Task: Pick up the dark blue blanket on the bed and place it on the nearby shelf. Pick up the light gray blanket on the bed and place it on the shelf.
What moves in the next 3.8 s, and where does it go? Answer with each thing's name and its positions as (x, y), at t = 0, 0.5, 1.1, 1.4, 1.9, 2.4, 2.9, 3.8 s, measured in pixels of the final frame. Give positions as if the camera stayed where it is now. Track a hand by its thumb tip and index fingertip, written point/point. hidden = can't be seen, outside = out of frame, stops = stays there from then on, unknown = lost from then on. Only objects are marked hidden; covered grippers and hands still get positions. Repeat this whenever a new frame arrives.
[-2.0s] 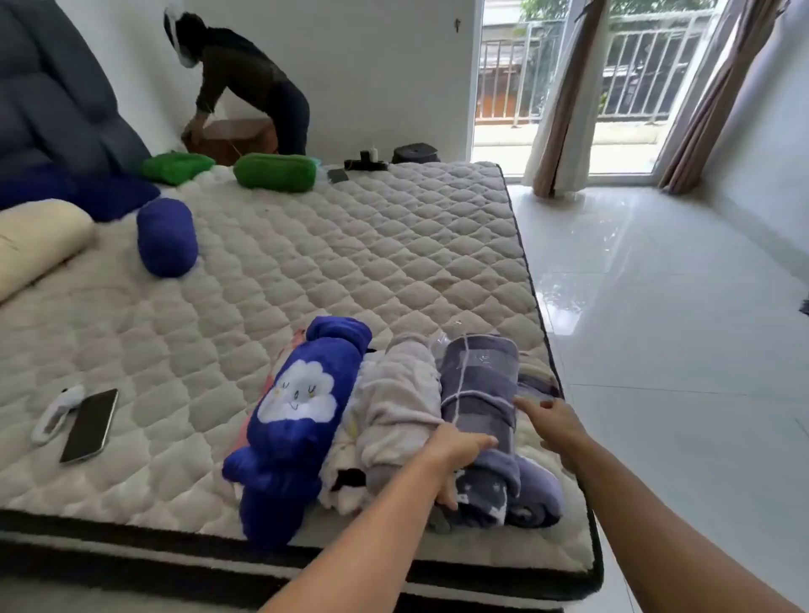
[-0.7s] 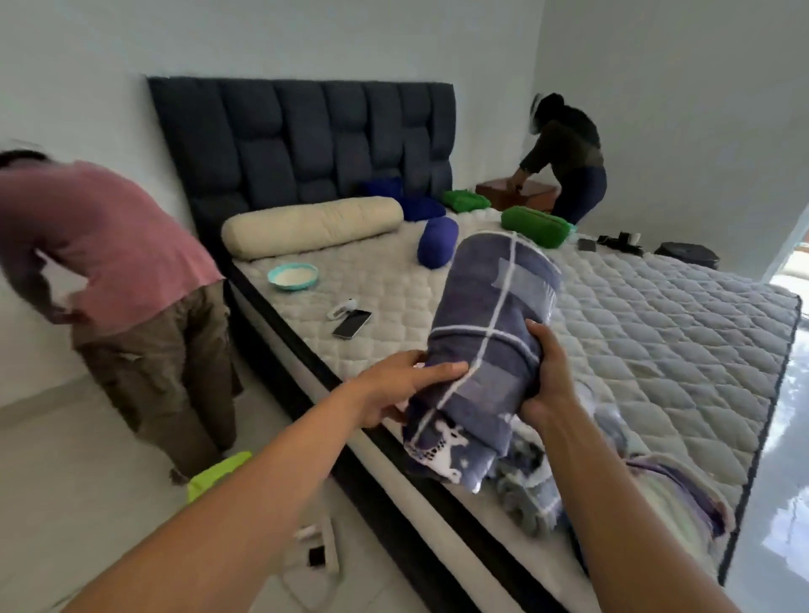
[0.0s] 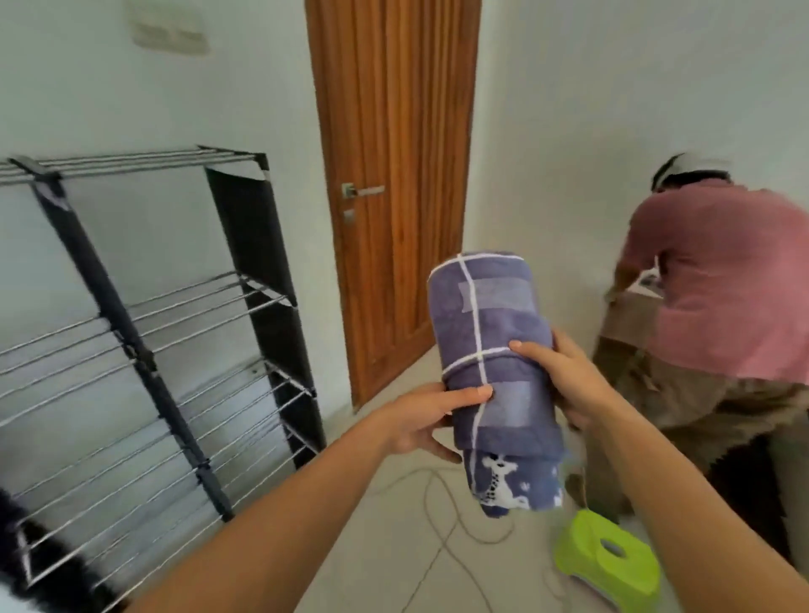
dark blue plaid rolled blanket: (496, 377) (313, 324) (228, 264) (228, 277) (233, 274) (234, 261) stops
left hand: (493, 392)/(488, 388) (310, 323)/(302, 331) (225, 249)/(221, 262) (225, 261)/(219, 274) (233, 260)/(221, 277) (314, 262)/(313, 269) (663, 440)/(654, 442) unknown
right hand: (504, 341)/(512, 326) (299, 286)/(307, 280) (224, 230)/(230, 226) (231, 249)/(231, 242) (242, 253)/(240, 244) (356, 298)/(361, 291) (773, 551)/outside unknown

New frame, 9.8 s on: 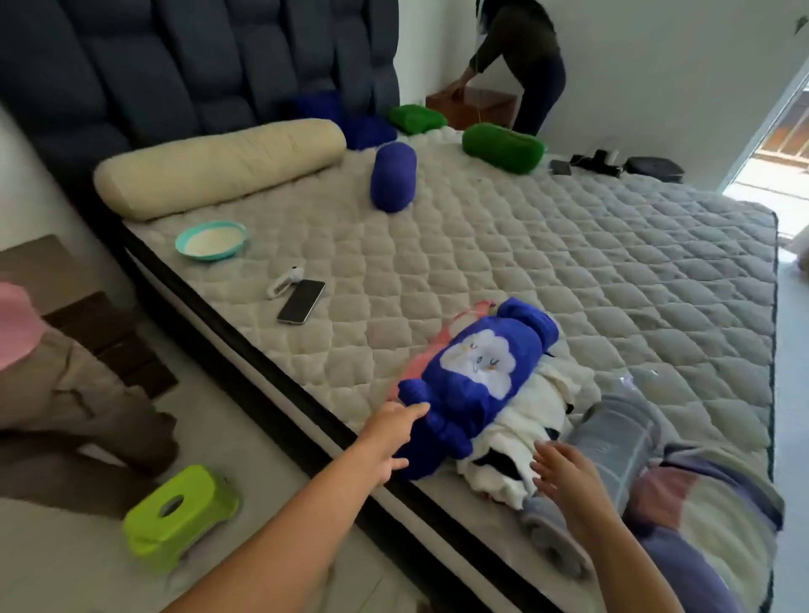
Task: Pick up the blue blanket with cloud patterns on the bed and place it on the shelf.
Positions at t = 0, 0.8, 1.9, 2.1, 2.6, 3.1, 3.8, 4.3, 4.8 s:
left hand: (427, 407)/(416, 405) (473, 351)/(448, 359) unknown
right hand: (533, 449)/(534, 450) (486, 361)/(484, 369) unknown

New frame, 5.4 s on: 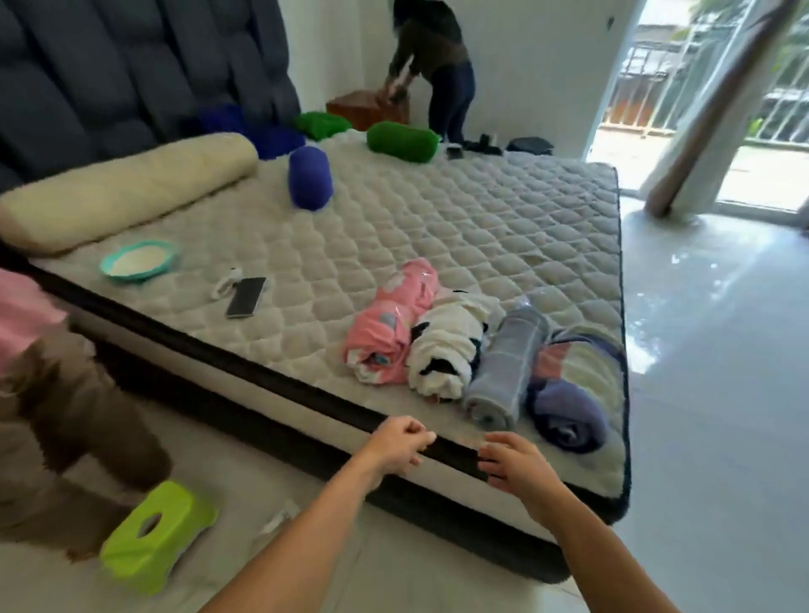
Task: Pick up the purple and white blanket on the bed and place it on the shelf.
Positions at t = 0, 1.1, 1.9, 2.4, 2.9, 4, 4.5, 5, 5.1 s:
purple and white rolled blanket: (575, 392) (586, 364) (491, 311) outside hidden hidden hidden hidden hidden
left hand: (433, 430)/(429, 436) (573, 364)/(546, 373) (474, 347)/(461, 328) outside unknown
right hand: (480, 447)/(480, 439) (586, 367)/(592, 393) (497, 326)/(489, 321) outside unknown

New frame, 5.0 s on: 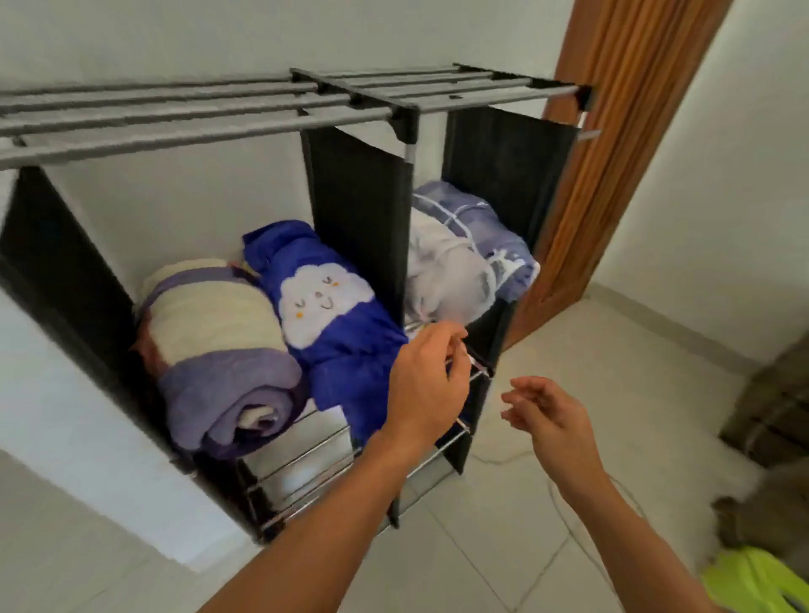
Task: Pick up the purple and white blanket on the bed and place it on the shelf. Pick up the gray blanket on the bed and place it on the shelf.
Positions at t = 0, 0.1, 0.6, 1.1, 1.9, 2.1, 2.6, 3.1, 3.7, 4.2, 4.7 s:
gray checked rolled blanket: hidden hidden hidden hidden hidden hidden hidden hidden outside (615, 492) (528, 400)
left hand: (459, 345)/(461, 337) (566, 415)/(559, 405) outside unknown
right hand: (515, 404)/(507, 393) (617, 466)/(612, 450) unknown

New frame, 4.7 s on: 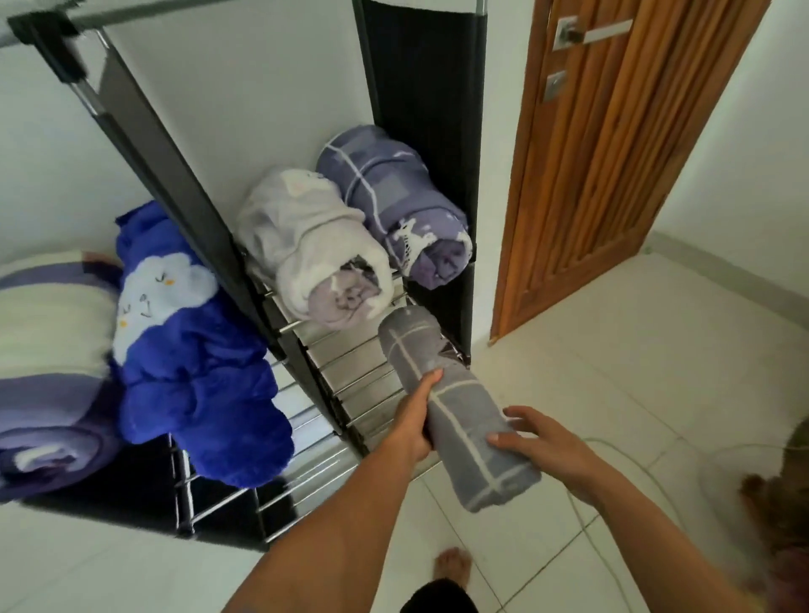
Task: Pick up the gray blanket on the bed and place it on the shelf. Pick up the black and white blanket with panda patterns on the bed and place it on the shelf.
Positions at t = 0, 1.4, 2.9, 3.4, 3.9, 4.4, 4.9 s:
gray checked rolled blanket: (455, 407) (437, 334) hidden hidden hidden hidden hidden
left hand: (453, 367)/(448, 388) (447, 364)/(419, 348) unknown
right hand: (485, 433)/(495, 409) (476, 381)/(500, 373) unknown

